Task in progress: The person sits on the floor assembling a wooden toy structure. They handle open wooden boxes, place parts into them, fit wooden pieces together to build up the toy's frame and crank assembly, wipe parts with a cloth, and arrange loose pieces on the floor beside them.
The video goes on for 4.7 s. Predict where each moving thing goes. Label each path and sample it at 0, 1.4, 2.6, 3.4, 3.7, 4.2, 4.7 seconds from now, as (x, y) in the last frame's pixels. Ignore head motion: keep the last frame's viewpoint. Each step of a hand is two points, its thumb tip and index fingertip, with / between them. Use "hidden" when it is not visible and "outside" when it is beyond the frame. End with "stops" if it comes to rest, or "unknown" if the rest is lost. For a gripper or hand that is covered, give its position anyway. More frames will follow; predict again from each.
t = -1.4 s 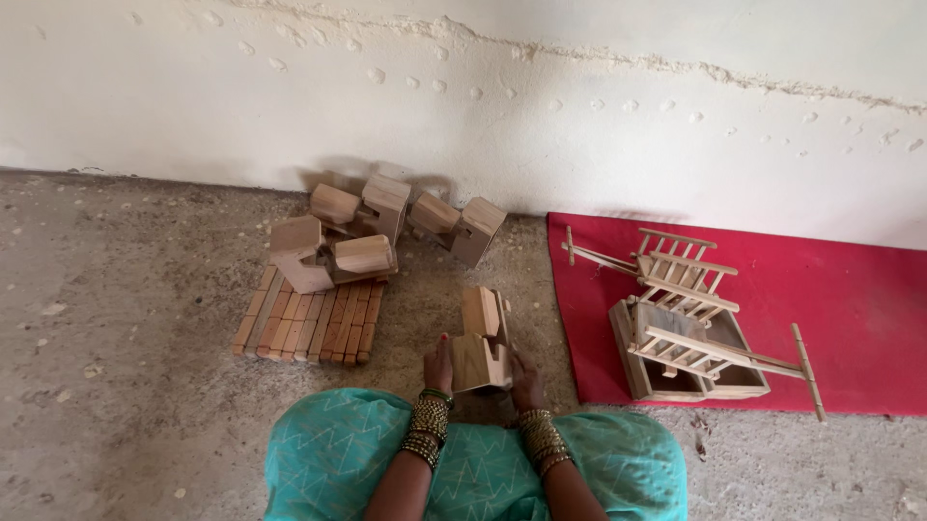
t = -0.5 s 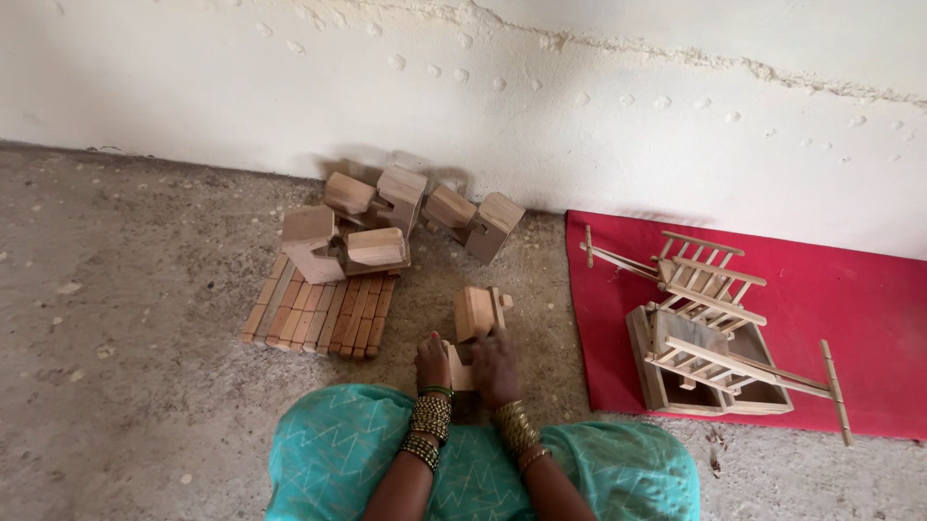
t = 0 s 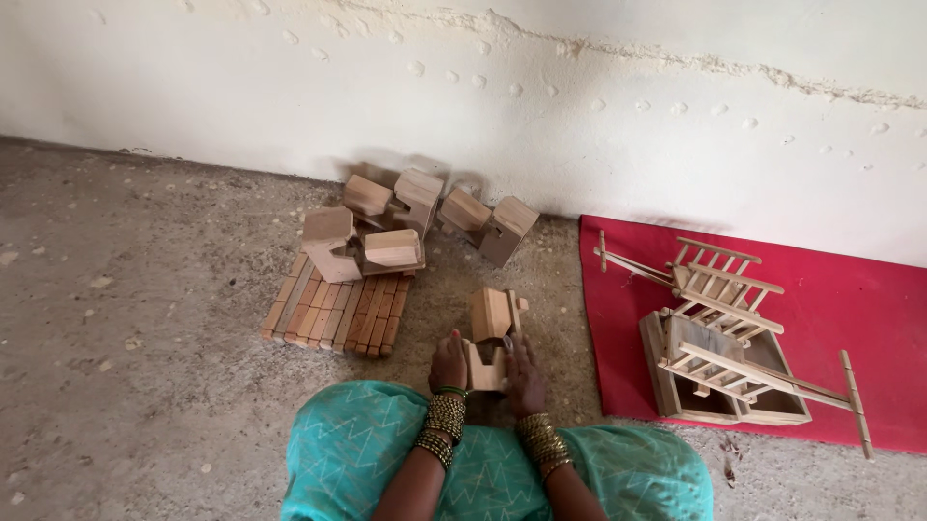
wooden toy truck with grey grain: (491, 342) (513, 333) (518, 343) (520, 362) (518, 361) (508, 341) (500, 331)
small white cloth: hidden (532, 375) (555, 309) hidden hidden (526, 322) (521, 389)
left hand: (458, 324)/(459, 336) (491, 319)/(499, 321) (510, 351)/(506, 345) (531, 377)/(512, 358) (525, 375)/(505, 361) (508, 352)/(492, 348) (495, 327)/(489, 324)
right hand: (506, 352)/(510, 331) (543, 334)/(531, 337) (562, 294)/(555, 314) (527, 306)/(535, 309) (518, 323)/(523, 311) (524, 324)/(513, 339) (535, 358)/(527, 373)

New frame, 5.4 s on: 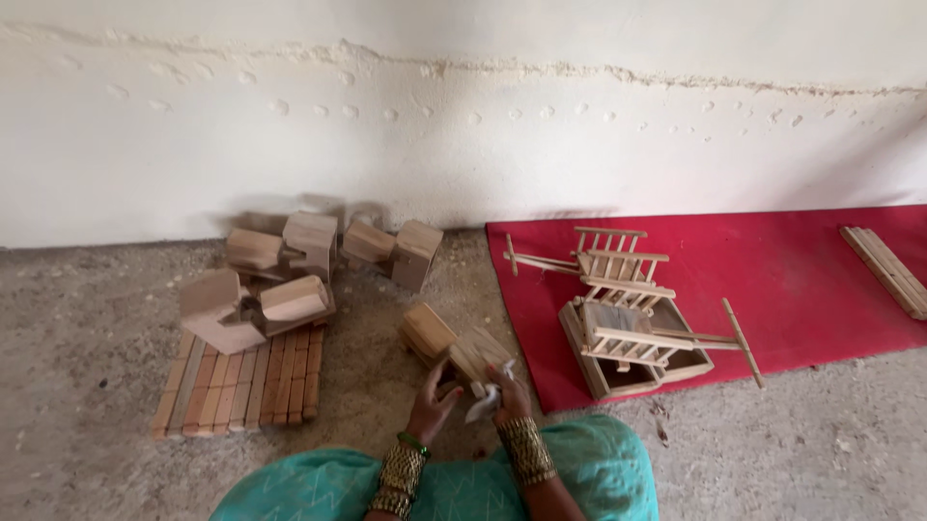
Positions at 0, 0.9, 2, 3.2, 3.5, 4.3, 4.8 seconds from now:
wooden toy truck with grey grain: (456, 347) (551, 261) (551, 270) stops
light brown wooden toy truck: (394, 252) (394, 252) (391, 251) (412, 343) (413, 345) (411, 345) (420, 349)
small white cloth: (487, 398) (542, 301) (431, 288) (410, 361) (401, 370) (420, 383) (447, 365)
left hand: (463, 384)/(446, 352) (464, 391)/(462, 362) (445, 370)/(446, 358) (404, 360)/(412, 348) (390, 354)/(416, 359) (402, 358)/(408, 345) (406, 357)/(408, 340)
right hand: (496, 360)/(490, 356) (560, 267)/(561, 269) (417, 243)/(418, 251) (416, 365)/(421, 341) (421, 389)/(406, 365) (405, 346)/(408, 314) (456, 360)/(450, 365)

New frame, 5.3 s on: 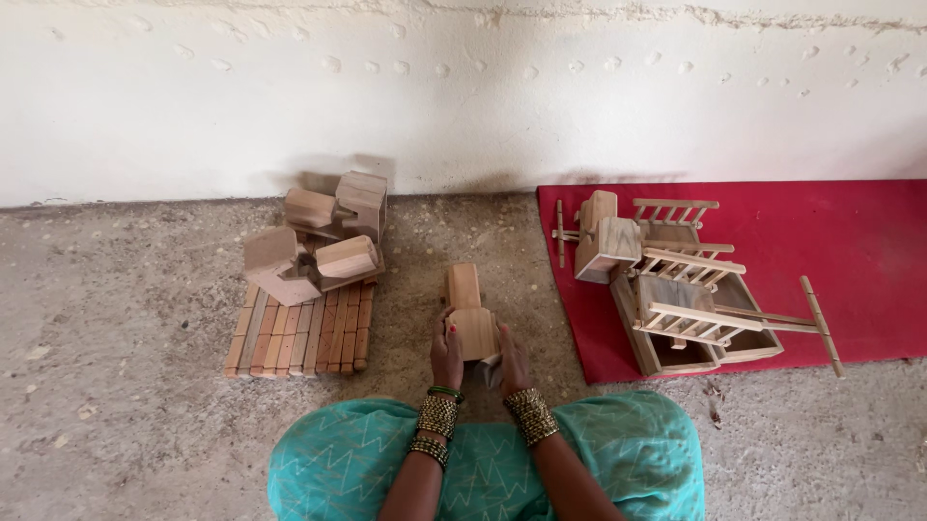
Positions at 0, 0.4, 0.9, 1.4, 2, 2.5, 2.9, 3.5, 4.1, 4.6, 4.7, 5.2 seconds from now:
light brown wooden toy truck: (468, 313) (468, 314) (470, 332) (473, 312) (477, 345) (468, 340) (495, 357) (493, 362) (494, 359) (480, 358) (480, 353) (495, 336)
small white cloth: (492, 366) (482, 372) (516, 369) (463, 367) (501, 379) (523, 387) (521, 302) (513, 318) (505, 333) (519, 380) (519, 392) (518, 410)
left hand: (451, 319)/(453, 304) (482, 321)/(478, 295) (501, 303)/(469, 321) (407, 291)/(438, 306) (420, 306)/(427, 307) (494, 358)/(483, 364) (525, 383)/(507, 368) (522, 385)/(502, 370) (511, 376)/(500, 368) (479, 348)/(467, 355) (472, 343)/(466, 351) (502, 343)/(497, 329)
right hand: (498, 316)/(478, 325) (483, 334)/(495, 323) (525, 331)/(525, 327) (472, 321)/(468, 296) (526, 297)/(486, 301) (533, 317)/(530, 333) (528, 278)/(533, 264) (465, 341)/(470, 333) (510, 309)/(501, 297) (518, 349)/(513, 352) (517, 357)/(517, 365) (529, 366)/(518, 373)

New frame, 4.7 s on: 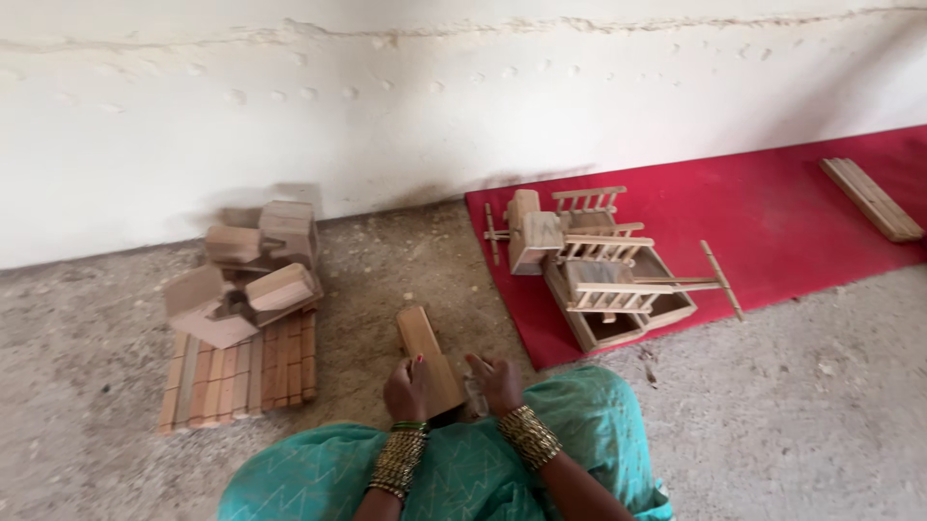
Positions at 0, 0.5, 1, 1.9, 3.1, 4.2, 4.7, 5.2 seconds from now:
light brown wooden toy truck: (430, 360) (444, 341) (467, 265) (496, 219) (499, 209) (441, 232) stops
pinkish wooden toy truck: (239, 302) (239, 302) (239, 302) (239, 302) (276, 316) (383, 325) (423, 330) (426, 330)
small white cloth: (474, 391) (476, 409) (477, 322) (491, 258) (499, 244) (453, 290) hidden hidden
left hand: (421, 352)/(417, 362) (449, 346)/(443, 334) (426, 341)/(406, 324) (379, 319)/(360, 310) (251, 301)/(217, 312) (328, 313)/(336, 311) (365, 329)/(381, 314) (374, 323)/(391, 323)
right hand: (466, 358)/(468, 366) (480, 364)/(471, 373) (485, 279)/(478, 288) (499, 222)/(498, 232) (509, 206)/(515, 233) (450, 255)/(448, 270) (390, 362)/(382, 343) (390, 359)/(381, 336)

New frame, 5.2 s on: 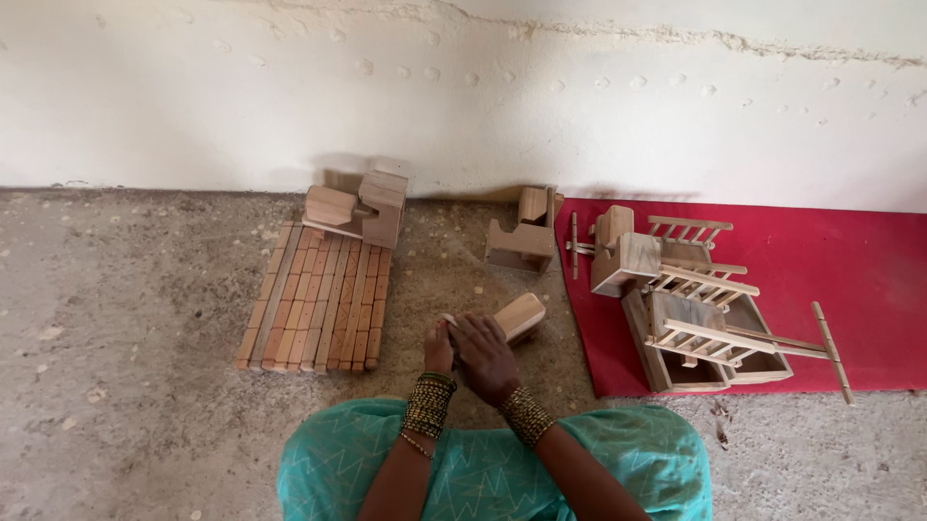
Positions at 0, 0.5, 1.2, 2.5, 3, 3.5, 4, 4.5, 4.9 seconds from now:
light brown wooden toy truck: (524, 233) (524, 233) (524, 233) (524, 233) (524, 233) (524, 233) (518, 236) (554, 228) (560, 230)
pinkish wooden toy truck: (492, 329) (496, 329) (499, 330) (498, 336) (509, 330) (510, 343) (505, 350) (500, 359) (501, 351)
small white cloth: hidden hidden (532, 305) (552, 356) (537, 383) (536, 393) (534, 394) (523, 404) (526, 402)
left hand: (443, 310)/(458, 313) (498, 350)/(479, 300) (497, 338)/(460, 306) (461, 315)/(472, 325) (519, 334)/(508, 324) (495, 271)/(491, 244) (489, 237)/(491, 216) (534, 231)/(545, 210) (563, 231)/(572, 210)
right hand: (454, 350)/(450, 324) (498, 323)/(497, 306) (532, 323)/(526, 300) (553, 343)/(557, 351) (533, 351)/(527, 367) (532, 363)/(528, 371) (524, 371)/(519, 373) stops

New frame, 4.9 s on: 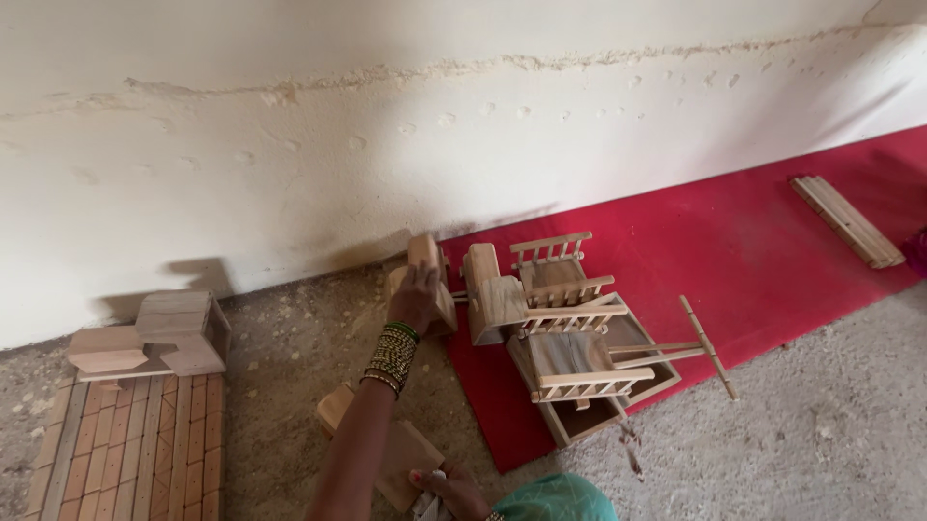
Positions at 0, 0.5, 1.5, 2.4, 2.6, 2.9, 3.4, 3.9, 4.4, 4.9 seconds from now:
light brown wooden toy truck: (423, 287) (450, 283) (434, 287) (440, 270) stops
pinkish wooden toy truck: (388, 450) (370, 437) (394, 446) (392, 447) (390, 445) (384, 431) (589, 358) (726, 461) (687, 453) (686, 450)
small white cloth: (430, 502) (430, 502) (433, 498) (432, 497) (429, 493) (430, 473) (626, 456) outside (679, 512) (669, 513)
left hand: (427, 285)/(431, 260) (484, 295)/(492, 265) (430, 324)/(425, 264) (416, 308)/(402, 250) (379, 347)/(362, 291) (277, 409)/(240, 363) (229, 487)/(174, 466) (237, 495)/(205, 476) (237, 495)/(203, 471) (244, 475)/(204, 454)
right hand: (417, 468)/(413, 466) (414, 475)/(404, 457) (414, 465)/(410, 465) (416, 456)/(415, 459) (417, 457)/(420, 459) (419, 437)/(416, 435) (643, 427)/(641, 406) (735, 498)/(753, 487) (716, 479)/(709, 466) (671, 447)/(648, 439)

